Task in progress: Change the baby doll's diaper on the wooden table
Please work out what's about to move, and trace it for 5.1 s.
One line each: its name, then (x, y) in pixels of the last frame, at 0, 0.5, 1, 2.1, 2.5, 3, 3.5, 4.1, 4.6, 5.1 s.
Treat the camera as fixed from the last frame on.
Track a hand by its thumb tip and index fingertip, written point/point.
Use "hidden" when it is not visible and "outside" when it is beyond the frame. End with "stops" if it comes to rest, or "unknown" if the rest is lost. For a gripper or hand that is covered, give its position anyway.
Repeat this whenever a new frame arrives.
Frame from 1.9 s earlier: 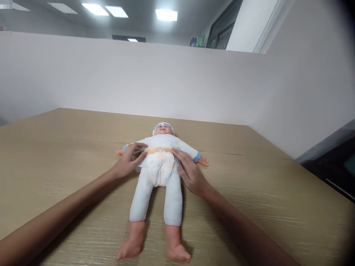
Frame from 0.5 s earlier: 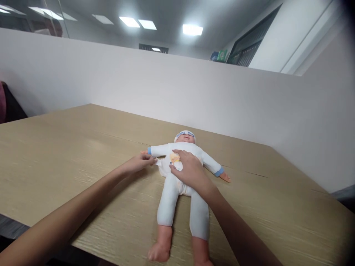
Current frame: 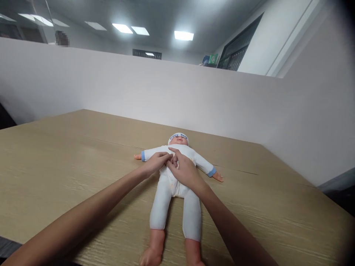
left hand: (174, 155)/(168, 162) (169, 157)/(166, 156) (165, 158)/(163, 162) (173, 185)/(167, 185) (173, 185)/(167, 185) (172, 185)/(166, 185) (172, 183)/(161, 178) (171, 184)/(166, 178) (172, 179)/(171, 177) (172, 178)/(170, 181)
right hand: (168, 161)/(168, 149) (174, 159)/(169, 151) (185, 166)/(179, 161) (180, 196)/(179, 189) (181, 195)/(180, 190) (180, 196)/(181, 192) (184, 191)/(185, 191) (176, 199)/(178, 189) (183, 187)/(190, 182) (186, 185)/(190, 186)

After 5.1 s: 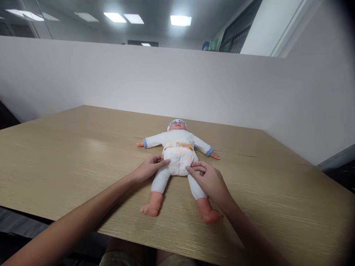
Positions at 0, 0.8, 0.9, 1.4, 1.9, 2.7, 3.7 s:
left hand: (172, 160)/(171, 164) (172, 159)/(171, 161) (172, 159)/(171, 161) (172, 159)/(170, 161) (168, 156)/(165, 160) (151, 156)/(151, 152) (160, 143)/(156, 140)
right hand: (187, 167)/(191, 168) (185, 166)/(185, 168) (185, 165)/(186, 167) (186, 165)/(188, 167) (184, 167)/(185, 168) (202, 172)/(201, 165) (197, 148)/(198, 146)

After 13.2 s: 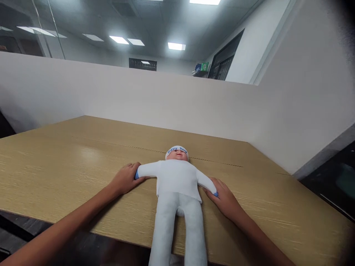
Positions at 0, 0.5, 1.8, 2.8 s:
baby doll in white outfit: (178, 192) (176, 162) (176, 149) (176, 149)
left hand: (147, 176)/(140, 172) (153, 154)/(147, 151) (147, 142)/(145, 144) (145, 148)/(143, 143)
right hand: (206, 187)/(204, 182) (196, 162)/(196, 159) (207, 154)/(206, 153) (205, 160)/(207, 156)

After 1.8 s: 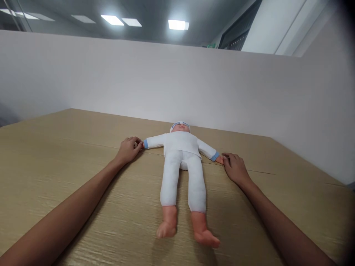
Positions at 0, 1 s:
left hand: (143, 142)/(141, 144) (140, 151)/(138, 144)
right hand: (224, 157)/(221, 155) (223, 166)/(223, 159)

